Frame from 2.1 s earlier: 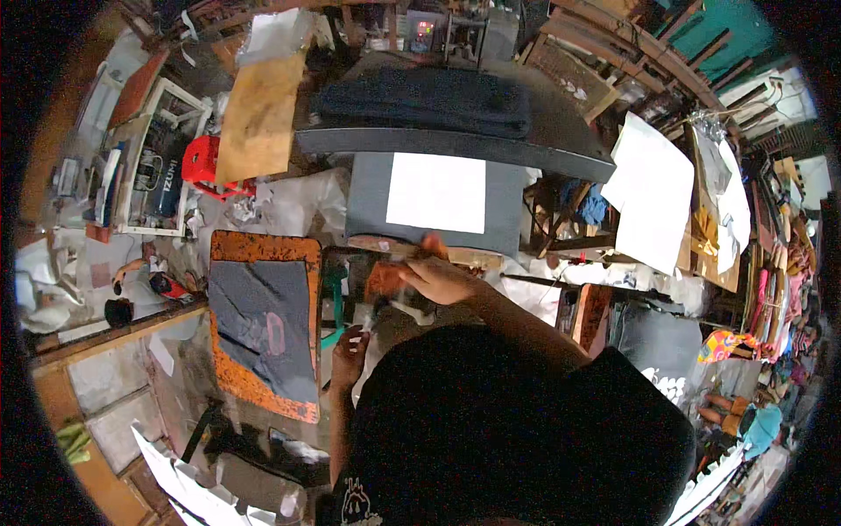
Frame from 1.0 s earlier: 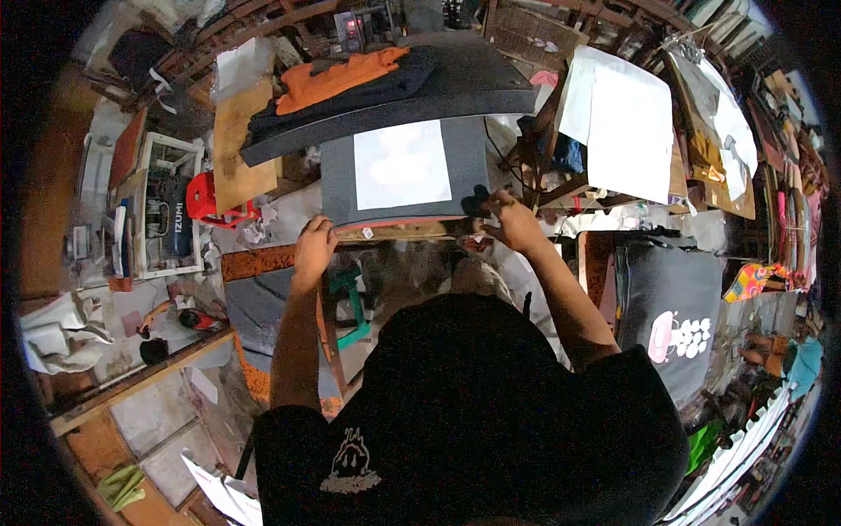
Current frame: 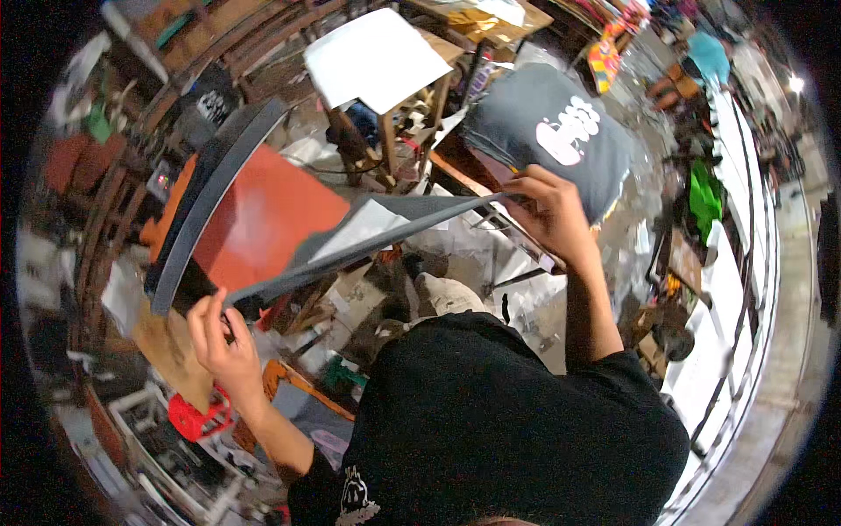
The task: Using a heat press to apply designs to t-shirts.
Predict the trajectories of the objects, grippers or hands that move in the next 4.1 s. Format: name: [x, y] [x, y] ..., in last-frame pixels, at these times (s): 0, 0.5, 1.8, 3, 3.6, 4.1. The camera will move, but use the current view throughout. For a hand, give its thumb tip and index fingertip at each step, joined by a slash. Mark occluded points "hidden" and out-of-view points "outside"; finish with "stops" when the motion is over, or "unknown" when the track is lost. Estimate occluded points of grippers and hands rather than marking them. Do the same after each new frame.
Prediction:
grey printed t-shirt panel: [368, 237] [549, 158] [566, 130] [559, 128] stops
white paper sheet: [360, 227] hidden [574, 118] [565, 126] stops
left hand: [225, 307]/[221, 289] [452, 13]/[452, 14] [475, 95]/[479, 91] [441, 174]/[440, 167] [384, 301]/[390, 305] [335, 385]/[335, 391]
right hand: [514, 205]/[512, 193] [691, 181]/[688, 176] [618, 211]/[617, 210] [577, 260]/[582, 260] [508, 230]/[505, 223] [454, 218]/[451, 211]

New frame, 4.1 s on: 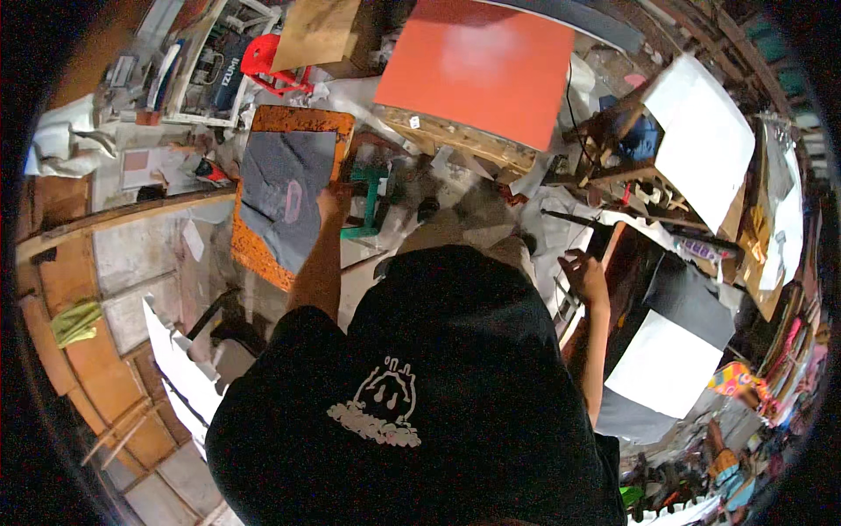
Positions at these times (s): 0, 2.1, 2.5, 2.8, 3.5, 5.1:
grey printed t-shirt panel: [286, 195] [150, 229] [218, 235] [256, 348] [424, 84] [410, 64]
left hand: [348, 188]/[342, 190] [114, 249]/[111, 245] [153, 196]/[152, 195] [192, 220]/[183, 206] outside [360, 57]/[358, 58]
right hand: [562, 262]/[567, 255] [271, 177]/[280, 161] [463, 190]/[482, 179] [542, 335]/[572, 314] [674, 25]/[679, 28] [533, 226]/[537, 229]

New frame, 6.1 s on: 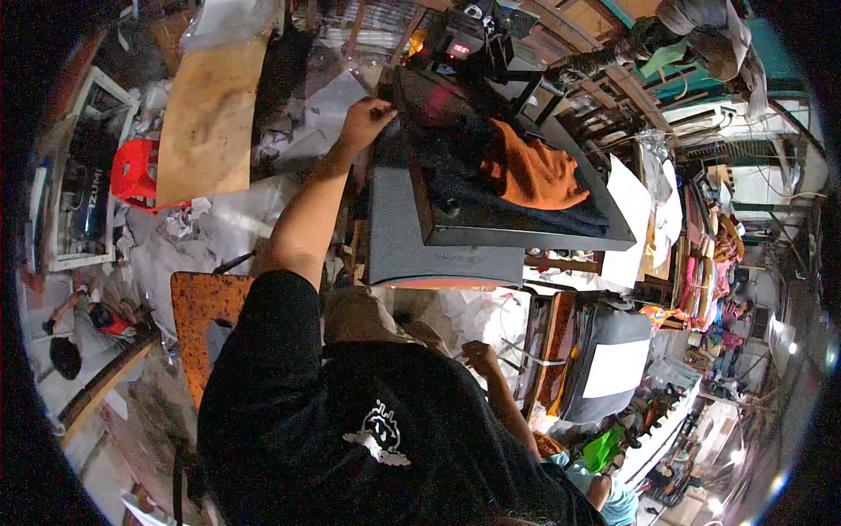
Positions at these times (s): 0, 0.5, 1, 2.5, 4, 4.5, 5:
white paper sheet: [626, 224] [626, 224] [626, 224] [486, 237] [490, 237] hidden hidden
heat press lid with cloth-wrapped lever: [502, 168] [502, 168] [502, 168] [502, 168] [467, 137] [519, 233] [469, 210]
left hand: [395, 111]/[387, 108] [389, 109]/[381, 108] [378, 112]/[372, 106] [463, 211]/[447, 217] unknown
right hand: [461, 350]/[461, 345] [462, 359]/[462, 355] [470, 345]/[466, 345] [507, 333]/[504, 329] [442, 372]/[443, 373] [463, 356]/[460, 359] [527, 362]/[521, 358]

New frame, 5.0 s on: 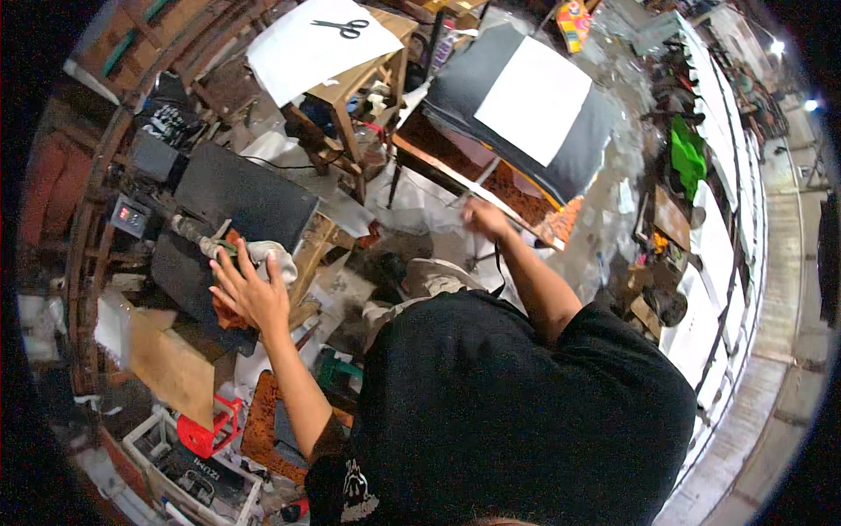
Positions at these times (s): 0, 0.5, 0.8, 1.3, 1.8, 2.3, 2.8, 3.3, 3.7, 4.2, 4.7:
orange cloth: [231, 300] [231, 300] [231, 300] [231, 300] [231, 300] [231, 300] [231, 300] [231, 300] [231, 300] [199, 290] [162, 277]
white paper sheet: [532, 100] [532, 98] [544, 83] [528, 53] [572, 13] [464, 57] [318, 60] stops
heat press lid with cloth-wrapped lever: [234, 237] [223, 236] [223, 236] [223, 236] [223, 236] [223, 236] [223, 236] [223, 236] [227, 238] [197, 260] [167, 250]
left hand: [272, 255]/[242, 239] [333, 230]/[314, 213] [493, 176]/[489, 153] [507, 163]/[500, 146] [517, 118]/[519, 126] [415, 43]/[411, 46] [270, 55]/[245, 62] [191, 286]/[192, 283] [253, 315]/[239, 297] [210, 295]/[180, 271] unknown
right hand: [468, 206]/[462, 209] [507, 140]/[497, 148] [528, 111]/[515, 117] [566, 31]/[567, 32] outside/[616, 8] [513, 107]/[513, 114] [472, 158]/[472, 165] [408, 177]/[406, 179] [285, 296]/[266, 277] [229, 306]/[197, 294] [191, 255]/[175, 253]

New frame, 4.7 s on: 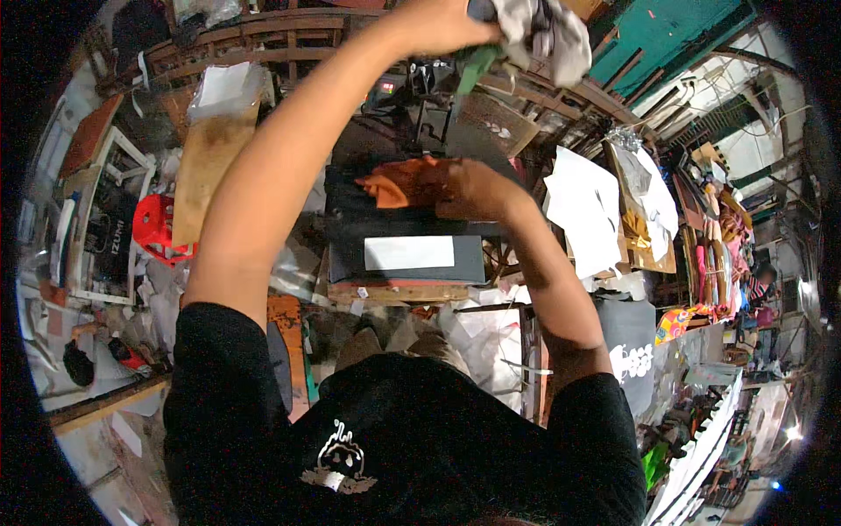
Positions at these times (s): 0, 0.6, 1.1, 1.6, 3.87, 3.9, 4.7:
orange cloth: [407, 181] [520, 95] [392, 233] [435, 177] [447, 140] stops
grey printed t-shirt panel: [407, 258] [407, 258] [407, 258] [407, 258] [405, 243] [402, 243] [639, 381]
white paper sheet: [409, 252] [409, 252] [409, 252] [409, 252] [405, 234] [402, 234] [626, 373]
heat press lid with cloth-wrapped lever: [418, 171] [443, 172] stops
left hand: [513, 29]/outside [510, 280]/[522, 252] [518, 437]/[510, 436] [522, 442]/[516, 444] [321, 287]/[320, 263] [320, 285]/[319, 267] [563, 250]/[559, 241]
right hand: [441, 209]/[426, 185] [536, 105]/[516, 93] [390, 236]/[387, 228] [413, 197]/[412, 186] [485, 271]/[481, 281] [484, 272]/[480, 282] [665, 436]/[664, 433]

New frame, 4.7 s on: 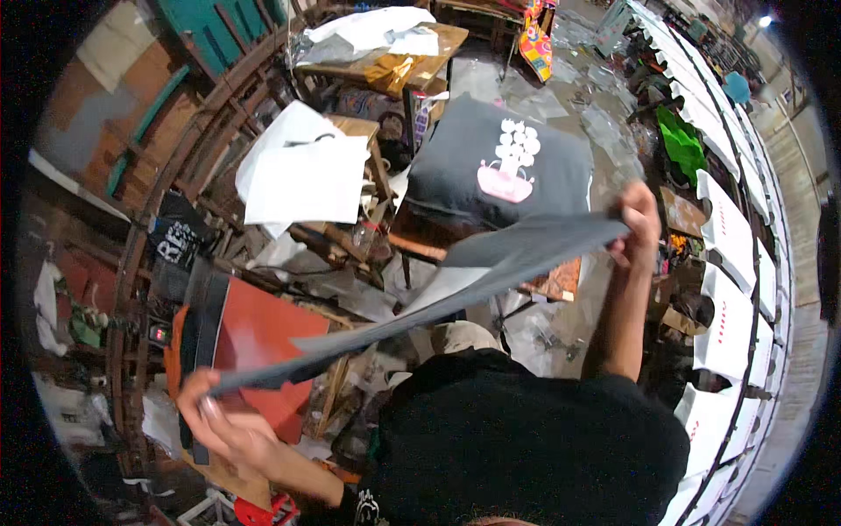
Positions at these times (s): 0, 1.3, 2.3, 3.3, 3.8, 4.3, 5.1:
grey printed t-shirt panel: [447, 287] [524, 118] [502, 179] stops
white paper sheet: [427, 296] [528, 115] [506, 170] stops
grey printed t-shirt panel: [367, 518] [367, 518] [367, 518] [367, 518] [370, 522] outside [318, 480]
left hand: [203, 402]/[206, 383] [386, 78]/[397, 79] [393, 257]/[387, 256] [388, 446]/[386, 448] [342, 473]/[343, 484] [345, 499]/[336, 504] [293, 498]/[287, 495]
right hand: [621, 206]/[618, 199] [654, 174]/[646, 170] [556, 291]/[559, 290] [484, 311]/[488, 309] [449, 368]/[455, 366] [384, 486]/[362, 478] [375, 332]/[365, 323]

